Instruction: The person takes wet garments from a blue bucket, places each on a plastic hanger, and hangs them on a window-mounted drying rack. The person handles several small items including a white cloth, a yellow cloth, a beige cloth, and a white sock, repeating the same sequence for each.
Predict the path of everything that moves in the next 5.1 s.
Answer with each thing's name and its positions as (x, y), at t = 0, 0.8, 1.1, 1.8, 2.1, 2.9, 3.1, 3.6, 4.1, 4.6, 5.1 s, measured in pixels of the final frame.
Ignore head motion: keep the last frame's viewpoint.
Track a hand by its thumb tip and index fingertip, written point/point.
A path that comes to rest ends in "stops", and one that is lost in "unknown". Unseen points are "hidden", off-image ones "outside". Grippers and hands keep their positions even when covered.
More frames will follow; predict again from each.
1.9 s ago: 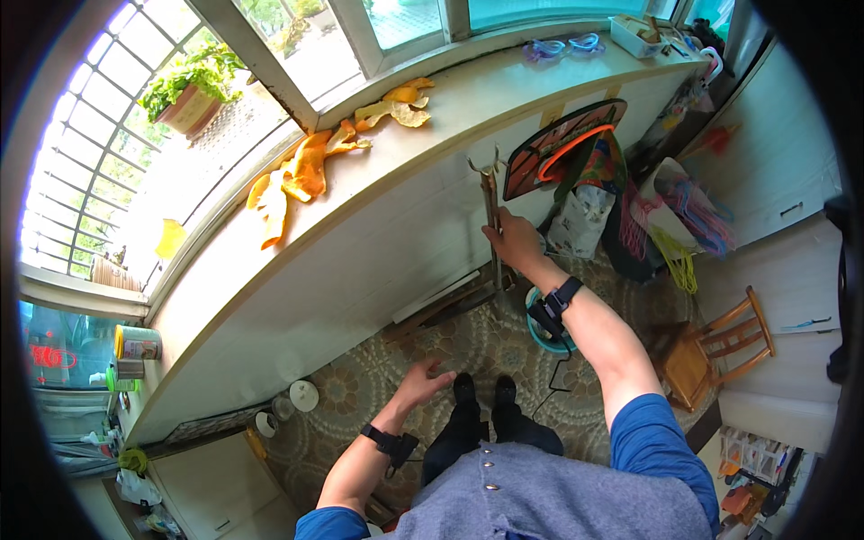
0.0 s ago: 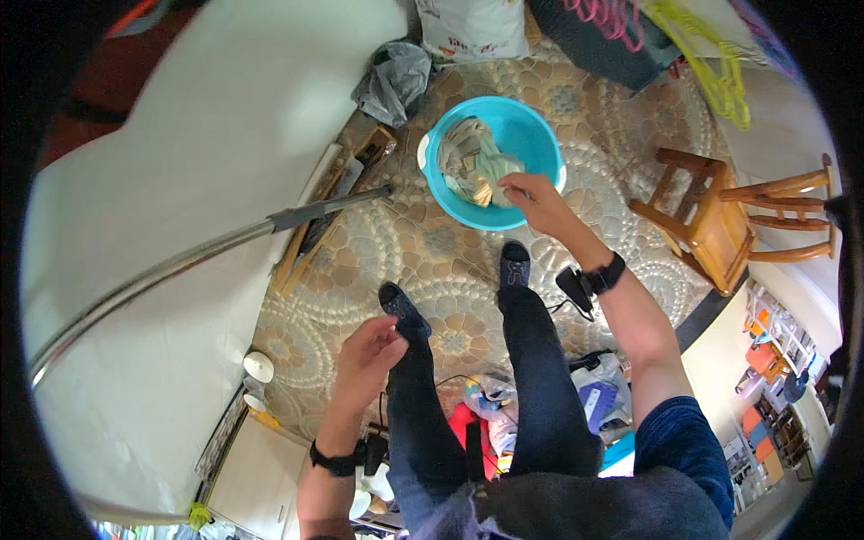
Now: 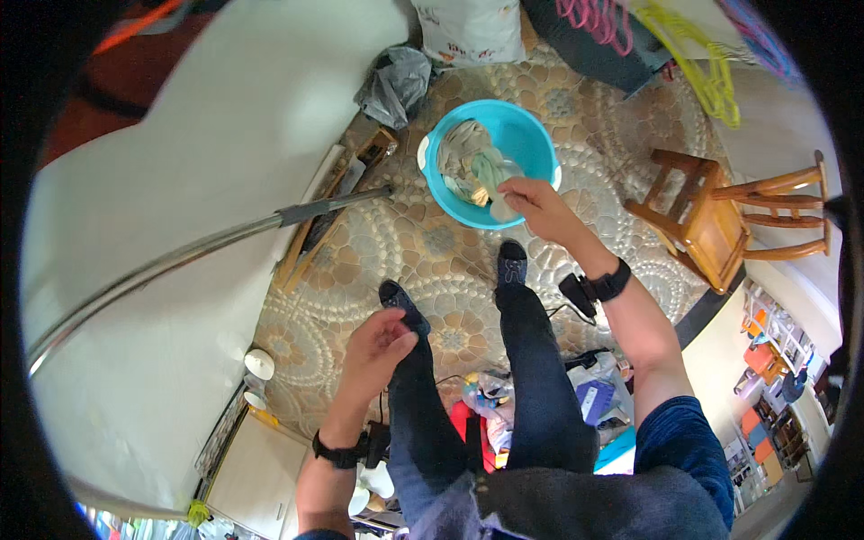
pale green underwear with grey waistband: (495, 178) hidden hidden hidden hidden hidden hidden hidden hidden outside (495, 532)

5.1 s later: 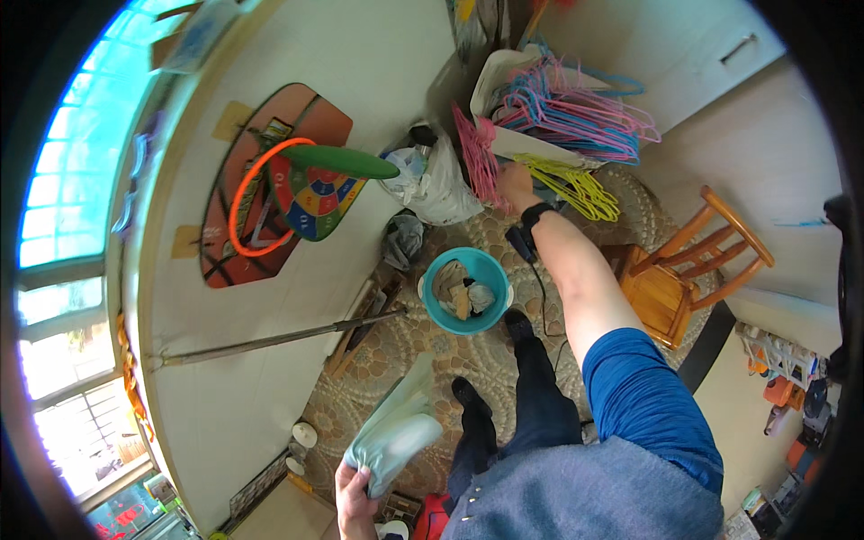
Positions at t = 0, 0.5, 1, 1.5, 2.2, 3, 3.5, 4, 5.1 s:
pale green underwear with grey waistband: (396, 429) (417, 391) (414, 389) (331, 425) (271, 499) outside outside outside outside
pink hanger: hidden hidden (518, 169) (469, 327) (279, 453) (195, 531) (239, 532) outside outside
left hand: (367, 469)/(367, 442) (386, 443)/(381, 423) (382, 435)/(376, 415) (299, 481)/(254, 411) (188, 523)/(190, 518) outside outside outside outside
right hand: (499, 174)/(500, 178) (488, 157)/(489, 156) (532, 166)/(533, 169) (489, 309)/(475, 314) (270, 432)/(259, 442) (356, 486)/(340, 476) (300, 449)/(291, 438) (221, 539)/(187, 533) (216, 533)/(210, 530)

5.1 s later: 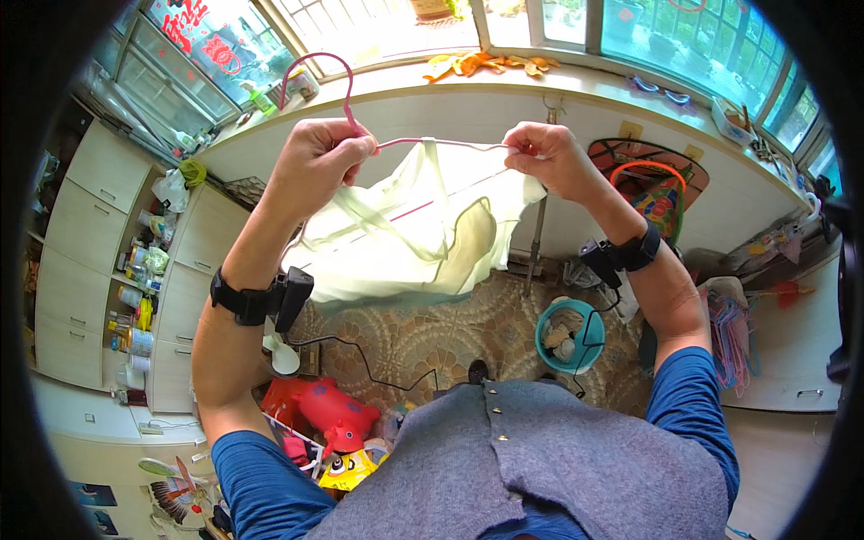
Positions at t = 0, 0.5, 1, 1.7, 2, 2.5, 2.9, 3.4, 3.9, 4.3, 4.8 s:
metal clothes pole with forked tip: (541, 216) (541, 216) (541, 216) (513, 174) (412, 122) (387, 111) (377, 115) (353, 77) (344, 55) (365, 18) outside
pale green underwear with grey waistband: (412, 229) (359, 184) (333, 172) (347, 142) (340, 105) (327, 95) (314, 93) (298, 82) (263, 30) outside outside
pink hanger: (378, 175) (330, 149) (313, 145) (306, 120) (322, 74) (315, 57) (304, 59) (294, 39) outside hidden hidden
left hand: (372, 138)/(378, 154) (331, 118)/(330, 136) (309, 126)/(310, 141) (300, 109)/(300, 117) (311, 64)/(316, 66) (308, 43)/(311, 44) (297, 44)/(300, 44) (232, 77)/(248, 74) (390, 104)/(390, 112) outside/(368, 5) (368, 42)/(368, 48)
right hand: (508, 156)/(498, 148) (300, 244)/(287, 218) (311, 260)/(287, 251) (500, 150)/(509, 136) (372, 113)/(382, 75) (350, 94)/(358, 61) (341, 97)/(350, 66) (315, 66)/(323, 38) (316, 31)/outside (450, 214)/(455, 190) (422, 79)/(425, 69)

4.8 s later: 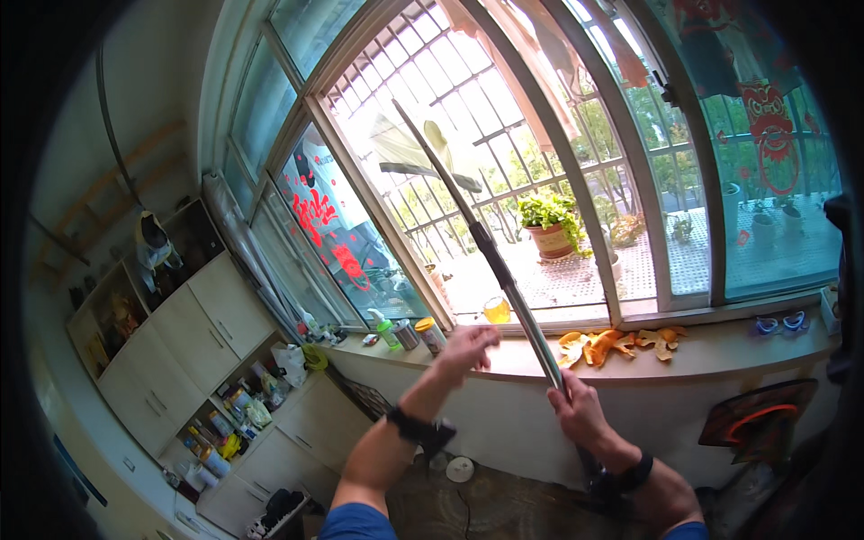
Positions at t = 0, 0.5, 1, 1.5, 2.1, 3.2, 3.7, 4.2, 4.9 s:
metal clothes pole with forked tip: (489, 250) (417, 194) (396, 156) (385, 145) (381, 146) (449, 280) (574, 438) (650, 492) (673, 462)
pale green underwear with grey waistband: (416, 151) (366, 144) (372, 129) (370, 123) (357, 125) hidden hidden hidden hidden
left hand: (495, 334)/(495, 334) (407, 452)/(415, 447) (380, 445)/(385, 441) (376, 442)/(381, 438) (386, 433)/(391, 428) (448, 290)/(462, 296) (574, 482)/(572, 482) (591, 536)/(593, 512) outside/(552, 526)
right hand: (549, 391)/(552, 373) (448, 242)/(450, 253) (405, 184)/(410, 198) (387, 162)/(389, 177) (389, 168)/(394, 182) (491, 408)/(497, 411) (566, 467)/(611, 436) (650, 464)/(663, 468) (674, 431)/(695, 425)

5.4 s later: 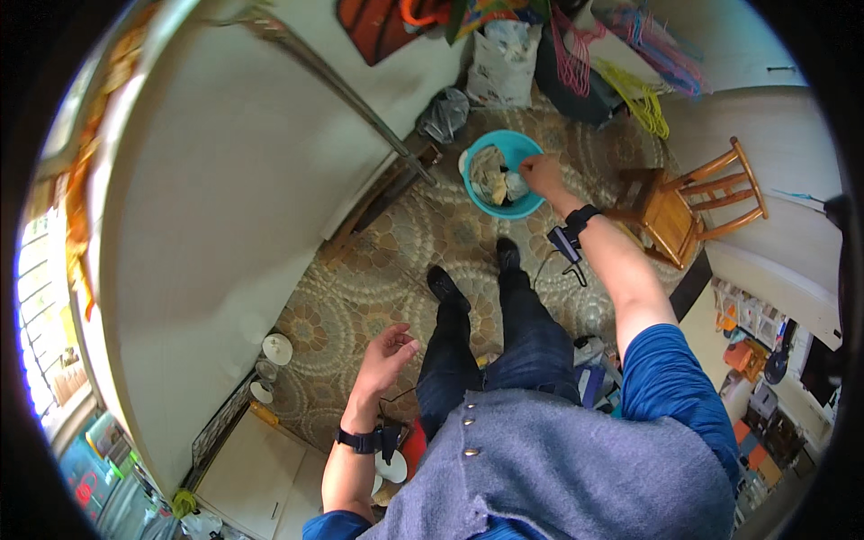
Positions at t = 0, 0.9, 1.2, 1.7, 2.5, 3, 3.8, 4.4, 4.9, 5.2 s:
peach-yellow underwear: (497, 188) (511, 199) (533, 213) (600, 257) (755, 396) (713, 388) (594, 345) (579, 276) (575, 212) (566, 228)
left hand: (416, 344)/(409, 326) (484, 267)/(480, 264) (536, 210)/(524, 197) (690, 315)/(672, 242) outside (632, 494)/(612, 441) (491, 396)/(568, 315) (560, 267)/(569, 250) (604, 228)/(578, 203) (598, 233)/(569, 216)
right hand: (518, 165)/(525, 174) (514, 204)/(521, 201) (559, 222)/(563, 208) (668, 268)/(647, 223) unknown

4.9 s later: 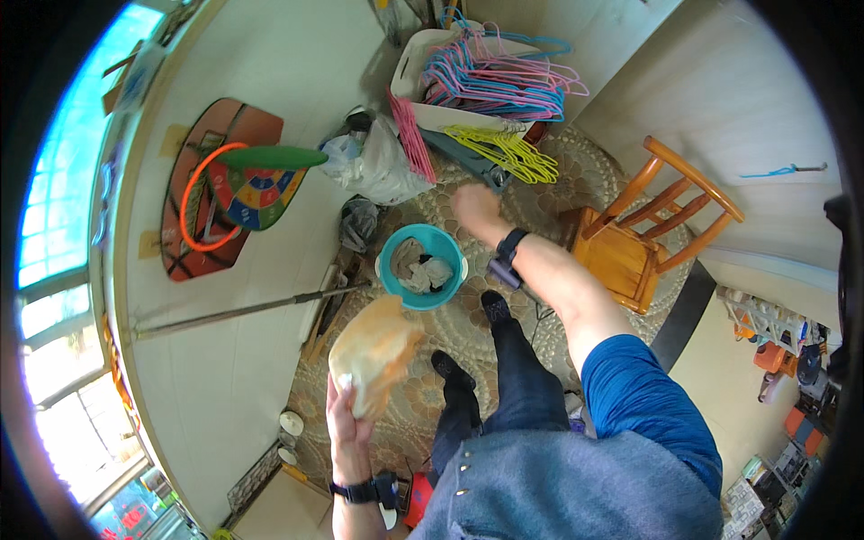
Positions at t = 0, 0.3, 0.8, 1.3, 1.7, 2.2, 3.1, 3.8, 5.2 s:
peach-yellow underwear: (374, 351) (389, 349) (387, 341) (368, 339) (286, 395) (204, 487) outside outside outside
yellow-green hanger: hidden hidden (472, 154) (505, 195) (446, 271) (310, 352) (232, 504) (196, 513) (194, 539)
left hand: (350, 384)/(344, 359) (362, 381)/(357, 361) (367, 373)/(360, 354) (348, 373)/(333, 347) (268, 436)/(232, 386) (185, 532)/(129, 483) outside outside outside
right hand: (455, 207)/(458, 211) (507, 161)/(506, 164) (495, 151)/(496, 149) (498, 189)/(498, 183) (452, 278)/(438, 263) (353, 357)/(338, 356) (218, 489)/(212, 489) (190, 479)/(233, 505) outside/(175, 533)

